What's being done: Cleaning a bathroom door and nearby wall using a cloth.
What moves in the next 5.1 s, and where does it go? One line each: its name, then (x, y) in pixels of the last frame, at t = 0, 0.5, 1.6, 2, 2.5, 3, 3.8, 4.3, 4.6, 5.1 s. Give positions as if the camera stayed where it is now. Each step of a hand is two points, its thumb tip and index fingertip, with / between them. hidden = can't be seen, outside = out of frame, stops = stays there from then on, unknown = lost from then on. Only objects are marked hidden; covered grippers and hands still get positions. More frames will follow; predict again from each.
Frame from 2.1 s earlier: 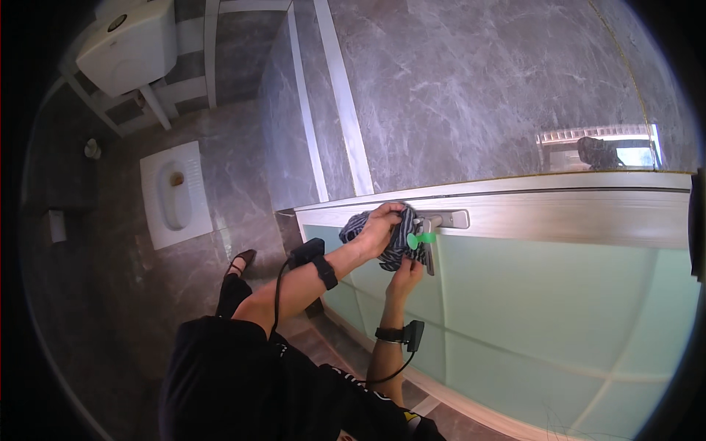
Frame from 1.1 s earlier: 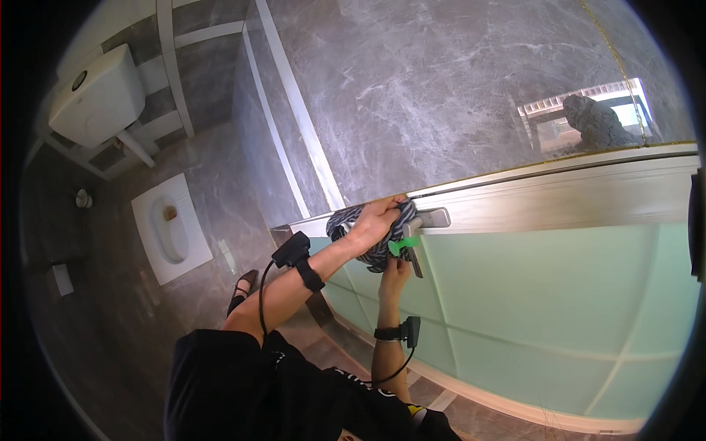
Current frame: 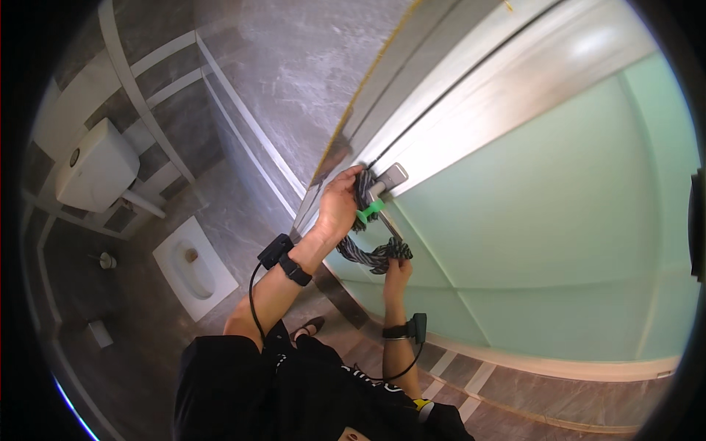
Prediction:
dark striped cleaning cloth: (357, 249) (355, 251) (358, 212) (393, 171) (371, 212) (367, 241) (335, 225) (315, 215) (321, 211) (320, 218)
left hand: (352, 179)/(364, 168) (355, 173)/(366, 171) (362, 179)/(362, 163) (382, 168)/(390, 136) (355, 179)/(356, 153) (358, 238)/(367, 220) (294, 250)/(297, 249) (296, 252)/(299, 252) (305, 254)/(307, 254) (249, 251)/(252, 250)
right hand: (391, 255)/(389, 247) (401, 255)/(399, 249) (380, 200)/(378, 201) (397, 188)/(401, 182) (406, 225)/(408, 218) (367, 244)/(368, 238) (337, 225)/(338, 226) (338, 205)/(340, 199) (334, 215)/(336, 209) (318, 216)/(324, 214)

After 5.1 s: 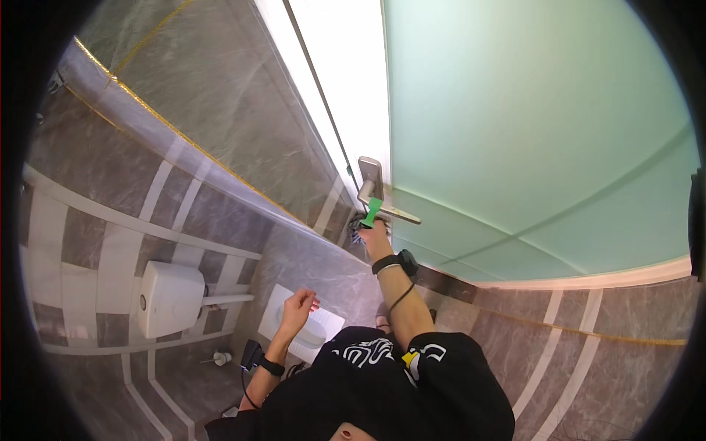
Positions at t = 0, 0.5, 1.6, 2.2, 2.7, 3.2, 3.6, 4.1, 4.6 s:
dark striped cleaning cloth: (363, 230) (368, 232) (371, 254) (413, 256) (392, 229) (388, 227) (398, 224) (392, 220) (390, 228)
left hand: (312, 296)/(315, 295) (342, 288)/(345, 286) (366, 263)/(352, 246) (404, 244)/(404, 243) (387, 211)/(385, 213) (385, 210)/(383, 211) (387, 209)/(384, 210) (387, 201)/(381, 200) (387, 206)/(379, 205)
right hand: (360, 230)/(365, 224) (379, 222)/(381, 219) (374, 256)/(370, 244) (418, 259)/(415, 243) (446, 260)/(439, 247) (435, 269)/(429, 259) (425, 273)/(418, 265) (429, 232)/(418, 223) (422, 215)/(418, 198)

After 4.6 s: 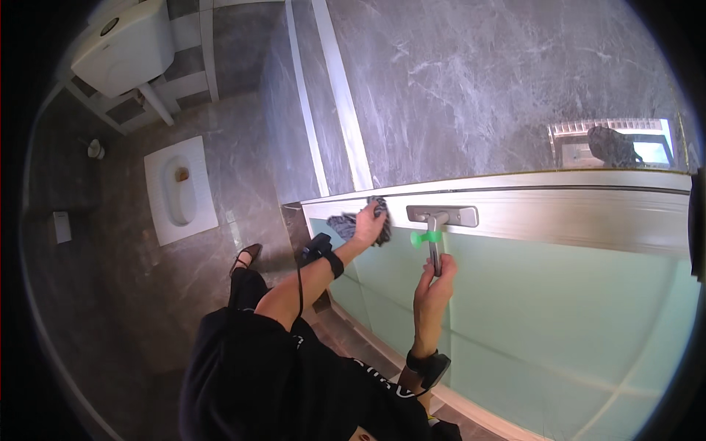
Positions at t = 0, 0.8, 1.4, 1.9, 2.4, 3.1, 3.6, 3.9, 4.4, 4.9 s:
dark striped cleaning cloth: (365, 224) (368, 220) (385, 237) (379, 206) (349, 214) (394, 187) (604, 199) (508, 154) (345, 159) (498, 157)
left hand: (385, 210)/(379, 201) (387, 204)/(378, 195) (412, 235)/(407, 226) (409, 204)/(407, 188) (363, 196)/(357, 193) (422, 197)/(424, 177) (559, 209)/(614, 224) (490, 178)/(520, 171) (337, 180)/(343, 174) (486, 160)/(495, 162)
right hand: (430, 265)/(441, 254) (430, 262)/(444, 250) (435, 263)/(444, 252) (428, 267)/(440, 257) (429, 263)/(439, 254) (422, 258)/(432, 247) (415, 250)/(426, 238) (410, 258)/(433, 243) (395, 310)/(407, 301) (399, 301)/(407, 293)

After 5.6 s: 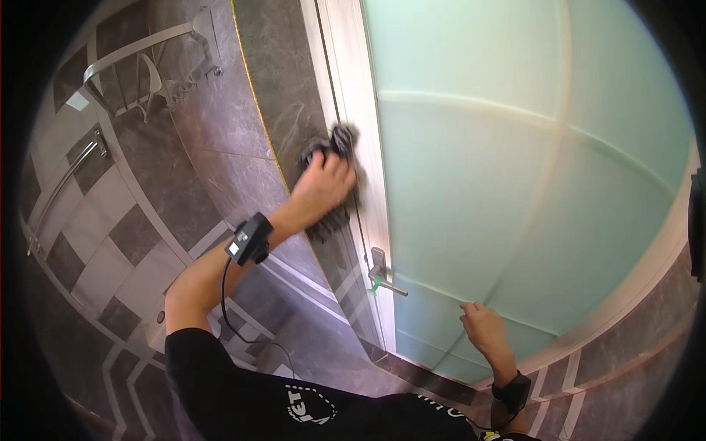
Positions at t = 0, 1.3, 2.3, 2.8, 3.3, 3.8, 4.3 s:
dark striped cleaning cloth: (331, 171) (391, 258) (411, 132) (399, 174) outside outside (385, 54)
left hand: (341, 185)/(347, 165) (341, 210)/(340, 184) (381, 205)/(370, 162) (376, 204)/(357, 162) (390, 216)/(373, 173) (409, 205)/(382, 157) (416, 209)/(388, 161)
right hand: (461, 321)/(464, 306) (401, 269)/(383, 259) (435, 151)/(409, 141) (409, 193)/(393, 182) outside outside (407, 45)/(380, 38)

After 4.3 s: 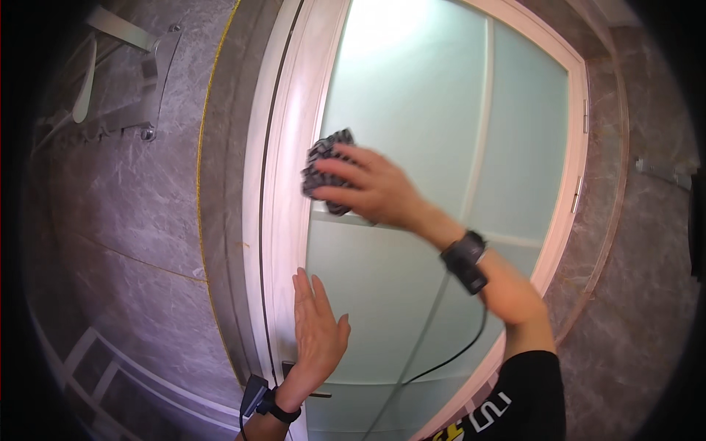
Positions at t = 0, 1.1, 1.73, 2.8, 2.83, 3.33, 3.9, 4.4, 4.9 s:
dark striped cleaning cloth: (330, 171) (331, 216) (350, 129) (388, 5) outside (544, 67) (399, 48) (543, 119) (511, 144)
left hand: (341, 319)/(313, 278) (337, 324)/(308, 282) (336, 332)/(307, 294) (356, 337)/(334, 300) (359, 336)/(338, 298) (351, 340)/(331, 299) (424, 285)/(417, 225) (412, 284)/(414, 224) (383, 304)/(403, 249)
right hand: (351, 165)/(333, 155) (338, 229)/(324, 219) (350, 139)/(335, 124) (381, 24)/(367, 10) (385, 2)/outside (532, 64)/(539, 48) (398, 39)/(391, 24) (533, 130)/(538, 113) (499, 150)/(497, 133)

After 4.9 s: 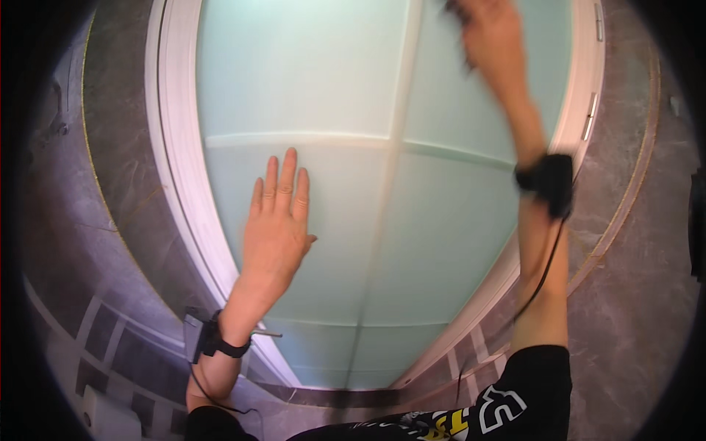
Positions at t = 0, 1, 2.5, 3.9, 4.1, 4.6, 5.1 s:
dark striped cleaning cloth: (466, 22) (305, 156) (379, 314) (506, 194) (450, 292) (514, 244) (458, 319)
left hand: (307, 239)/(312, 169) (283, 268)/(265, 205) (354, 280)/(357, 234) (397, 296)/(418, 257) (379, 298)/(397, 260) unknown
right hand: (449, 31)/(441, 9) (322, 188)/(303, 173) (383, 316)/(374, 313) (493, 202)/(503, 182) (439, 296)/(446, 282) (500, 266)/(515, 236) (445, 314)/(466, 310)

